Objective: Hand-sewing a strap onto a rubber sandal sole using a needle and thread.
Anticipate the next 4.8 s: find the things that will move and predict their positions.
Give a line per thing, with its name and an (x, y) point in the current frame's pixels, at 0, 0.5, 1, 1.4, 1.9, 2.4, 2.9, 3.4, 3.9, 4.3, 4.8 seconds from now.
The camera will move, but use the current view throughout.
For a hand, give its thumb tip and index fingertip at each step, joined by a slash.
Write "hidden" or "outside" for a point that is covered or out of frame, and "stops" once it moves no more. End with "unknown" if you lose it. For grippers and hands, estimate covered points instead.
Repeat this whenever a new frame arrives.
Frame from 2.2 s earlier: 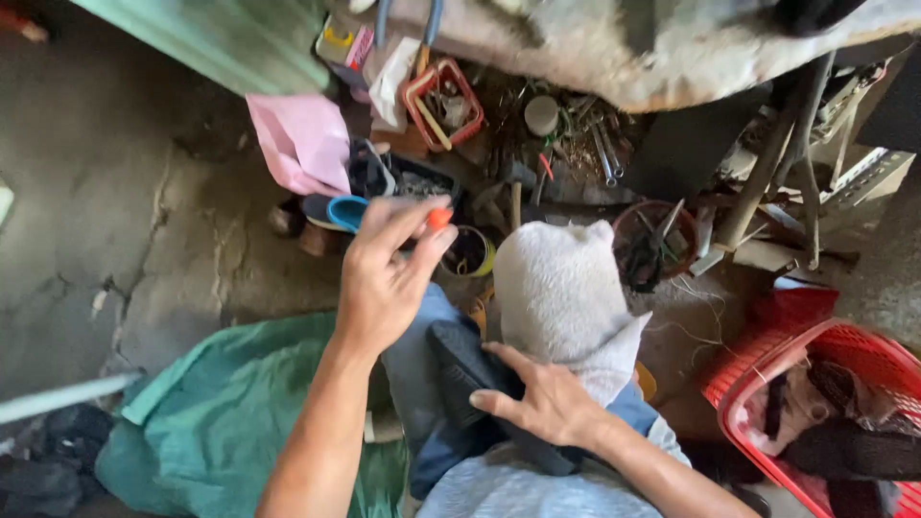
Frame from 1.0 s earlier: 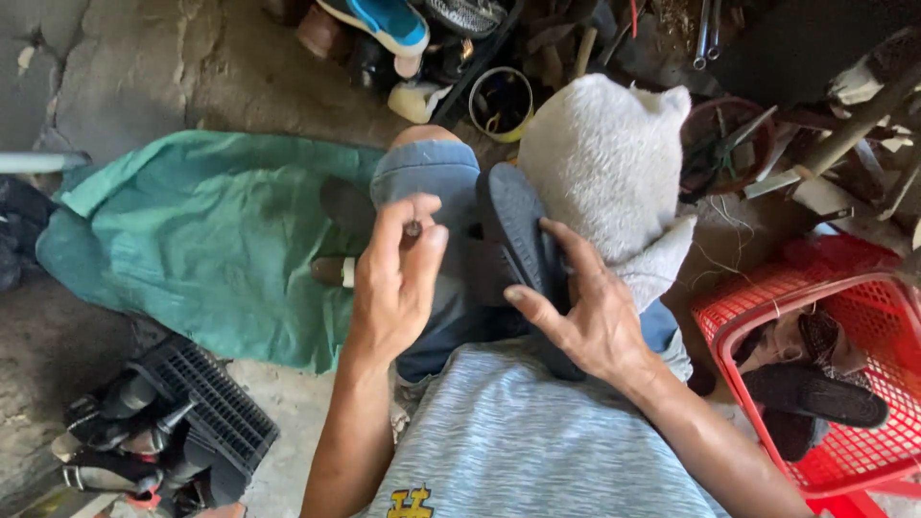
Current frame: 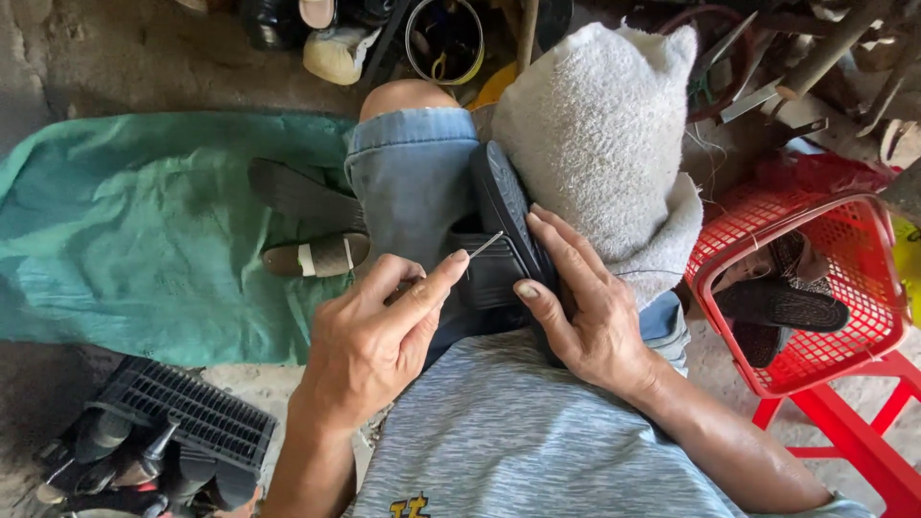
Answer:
black rubber slide sandal: (518, 248) (511, 237) (506, 235) (500, 230) (500, 221) (491, 229) (485, 267) (501, 290) stops
wooden-handled sewing awl: (429, 279) (418, 273) (415, 273) (410, 259) (414, 245) (402, 249) (388, 271) (398, 320) stops
thin dark sewing thread: (651, 272) (651, 272) (651, 272) (651, 272) (651, 272) (651, 272) (651, 272) (592, 296) (631, 276) (666, 328) (604, 208)
left hand: (435, 284)/(462, 255) (421, 282)/(451, 251) (410, 290)/(463, 249) (407, 260)/(463, 240) (417, 245)/(483, 225) (431, 253)/(437, 221) (414, 266)/(417, 252) (619, 325)/(645, 289) (643, 311)/(674, 277) (657, 413)/(679, 371) (241, 338)/(271, 316)
right hand: (527, 287)/(538, 219) (501, 279)/(531, 206) (495, 278)/(522, 209) (473, 280)/(520, 214) (474, 275)/(521, 211) (462, 298)/(508, 221) (481, 350)/(503, 278) (859, 373)/(776, 407) (668, 305)/(662, 287) (727, 379)/(710, 352) outside

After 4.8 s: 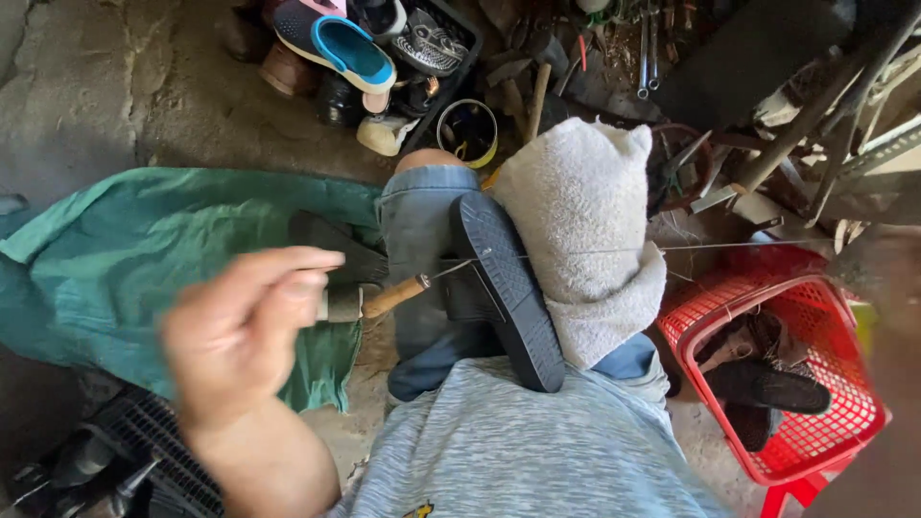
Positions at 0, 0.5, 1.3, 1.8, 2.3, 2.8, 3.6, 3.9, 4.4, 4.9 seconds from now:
black rubber slide sandal: (504, 292) (504, 292) (508, 292) (502, 294) (494, 280) (497, 278) (497, 276) (498, 272) (501, 269) (506, 273)
wooden-handled sewing awl: (412, 286) (412, 286) (457, 263) (464, 255) (371, 262) (394, 280) (388, 279) (390, 274) (216, 323) (382, 303)
thin dark sewing thread: (590, 252) (481, 300) (501, 239) (490, 244) (444, 250) (456, 264) (449, 262) (452, 263) (236, 294) (582, 269)
left hand: (308, 276)/(332, 263) (441, 298)/(447, 303) (459, 266)/(457, 266) (470, 260)/(464, 257) (433, 278)/(373, 275) (439, 273)/(422, 223) (428, 264)/(421, 226) (425, 262)/(425, 269) (199, 283)/(198, 311) (421, 290)/(427, 293)
right hand: (856, 304)/(852, 287) (522, 328)/(504, 310) (515, 262)/(502, 235) (536, 281)/(495, 232) (531, 265)/(477, 231) (522, 283)/(529, 214) (487, 285)/(548, 184) (492, 281)/(552, 185) (492, 281)/(558, 181) (704, 297)/(723, 335)

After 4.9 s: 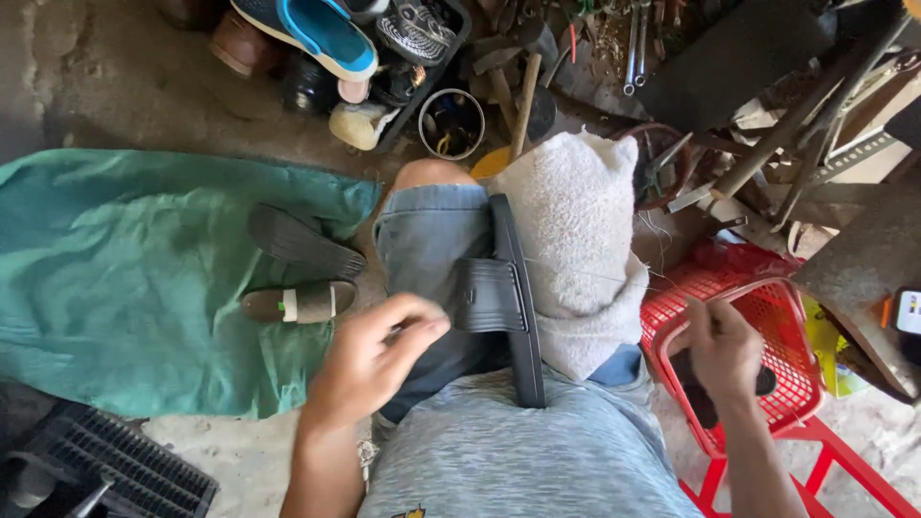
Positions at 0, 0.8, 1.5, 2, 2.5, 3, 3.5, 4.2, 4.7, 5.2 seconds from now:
black rubber slide sandal: (512, 299) (512, 299) (512, 299) (512, 299) (512, 299) (512, 299) (512, 299) (506, 286) (489, 282) (487, 280)
wooden-handled sewing awl: (386, 340) (310, 409) (295, 418) (405, 391) (348, 394) (348, 345) (315, 316) (449, 293) (436, 288) (444, 277)
thin dark sewing thread: (576, 278) (585, 280) (557, 301) (573, 323) (586, 296) (594, 299) (549, 267) stops
left hand: (429, 324)/(434, 325) (349, 393)/(355, 377) (342, 401)/(348, 393) (443, 380)/(449, 369) (388, 379)/(394, 384) (317, 318)/(355, 343) (337, 294)/(332, 281) (444, 310)/(480, 277) (426, 301)/(488, 273) (435, 283)/(499, 266)
right hand: (689, 303)/(705, 340) (633, 288)/(633, 281) (616, 323)/(615, 345) (606, 360)/(602, 367) (674, 338)/(666, 335) (665, 317)/(659, 321) (530, 326)/(553, 277) (495, 325)/(535, 259) (496, 323)/(527, 263) (495, 321)/(525, 262)

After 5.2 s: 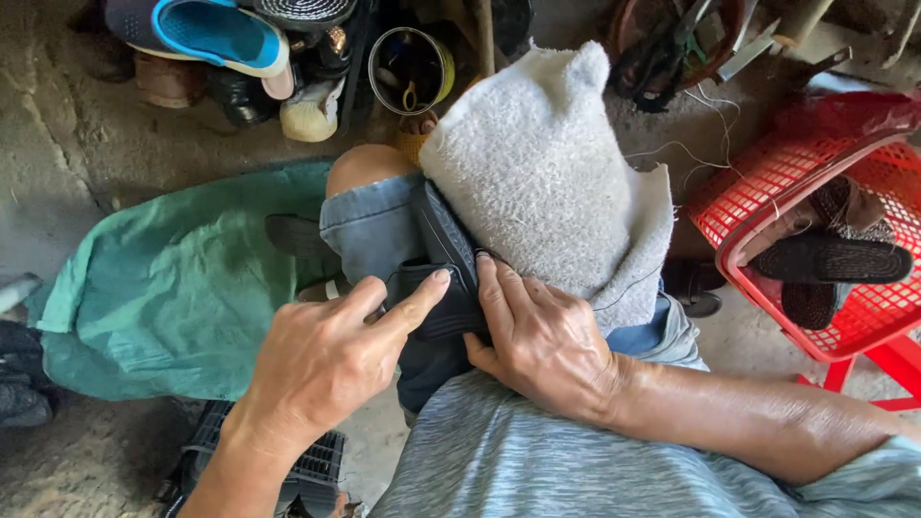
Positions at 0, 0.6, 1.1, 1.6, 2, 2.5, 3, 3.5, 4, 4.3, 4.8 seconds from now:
black rubber slide sandal: (453, 279) (440, 284) (435, 300) (454, 321) (452, 319) (455, 324) (455, 320) (442, 324) (449, 318) stops
wooden-handled sewing awl: (386, 307) (376, 297) (356, 319) (372, 324) (382, 320) (397, 316) (395, 309) (381, 314) (306, 353) (332, 361) (375, 335)
thin dark sewing thread: (626, 292) (626, 292) (626, 292) (626, 292) (511, 306) (479, 261) (486, 273) (462, 273) (386, 307) (415, 297) (405, 265)
left hand: (384, 310)/(443, 278) (390, 291)/(426, 282) (372, 309)/(391, 304) (389, 311)/(399, 308) (380, 307)/(390, 317) (430, 306)/(399, 322) (440, 311)/(393, 319) (438, 312)/(368, 319) (380, 361)/(324, 358) (380, 354)/(359, 363) (384, 311)/(381, 295)
right hand: (467, 326)/(482, 257) (444, 338)/(467, 268) (433, 391)/(454, 314) (501, 272)/(482, 266) (500, 357)/(483, 349) (476, 310)/(450, 280) (509, 307)/(467, 301) (485, 300)/(455, 292) (487, 315)/(469, 295) (535, 326)/(513, 317) (498, 386)/(497, 343)

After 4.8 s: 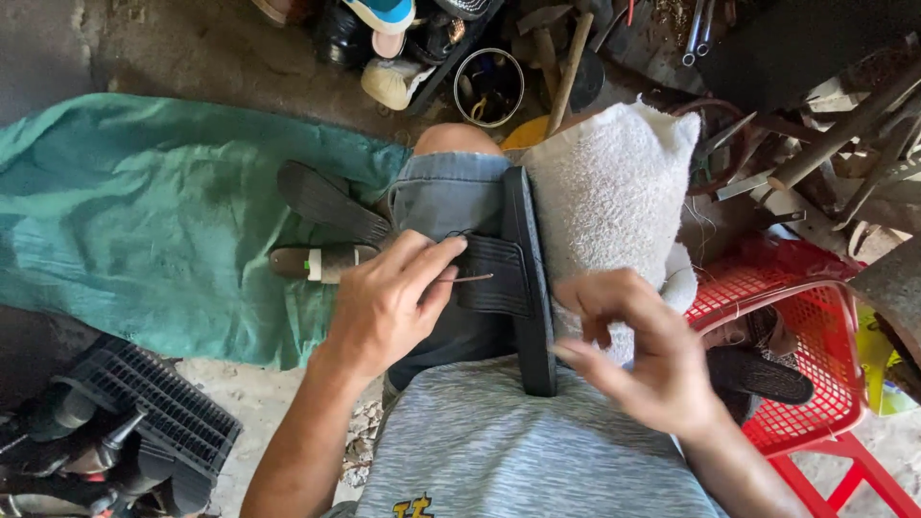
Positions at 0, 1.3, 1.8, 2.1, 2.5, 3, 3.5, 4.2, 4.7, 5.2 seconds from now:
wooden-handled sewing awl: (432, 283) (457, 252) (456, 251) (436, 342) (377, 310) (433, 369) (453, 340) (507, 348) (421, 348) (470, 296)
thin dark sewing thread: (463, 237) (493, 243) (492, 255) (491, 288) (460, 293) (509, 319) (565, 306) (551, 296) (567, 281) (562, 273)
left hand: (447, 266)/(456, 247) (457, 247)/(487, 235) (464, 248)/(461, 260) (473, 360)/(467, 369) (405, 332)/(414, 333) (466, 388)/(465, 397) (493, 318)/(483, 327) (545, 308)/(546, 301) (465, 322)/(457, 296) (470, 314)/(503, 281)
right hand: (563, 350)/(577, 309) (518, 321)/(561, 316) (519, 324)/(561, 315) (530, 324)/(568, 302) (636, 351)/(630, 345) (711, 271)/(732, 268) (660, 340)/(657, 366) (565, 298)/(553, 281) (550, 317)/(559, 268) (509, 314)/(555, 253)

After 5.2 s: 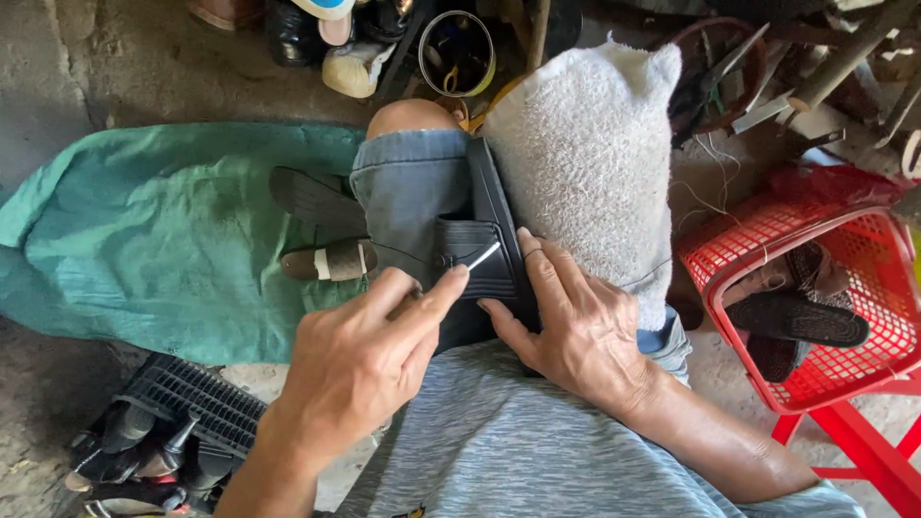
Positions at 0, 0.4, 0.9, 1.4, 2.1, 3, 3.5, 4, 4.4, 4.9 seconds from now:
black rubber slide sandal: (492, 256) (491, 255) (479, 250) (479, 248) (474, 267) (489, 273) (484, 270) (492, 270) stops
wooden-handled sewing awl: (429, 292) (420, 284) (423, 270) (439, 253) (381, 242) (402, 259) (399, 260) (429, 261) (436, 259) (428, 255)
thin dark sewing thread: (534, 252) (534, 252) (534, 252) (534, 252) (563, 272) (621, 206) (620, 199) (613, 245) (569, 239) (539, 237)
left hand: (433, 309)/(460, 271) (429, 307)/(461, 258) (436, 291)/(479, 246) (455, 264)/(494, 237) (390, 240)/(419, 236) (392, 254)/(453, 248) (391, 251)/(448, 252) (452, 256)/(431, 265) (460, 244)/(444, 266) (466, 257)/(430, 260)
right hand: (485, 300)/(523, 230) (484, 299)/(521, 235) (488, 292)/(515, 235) (486, 291)/(514, 235) (556, 295)/(559, 278) (543, 257)/(537, 212) (542, 232)/(537, 248) (548, 325)/(527, 311) (519, 270)/(506, 230) (563, 256)/(544, 260)

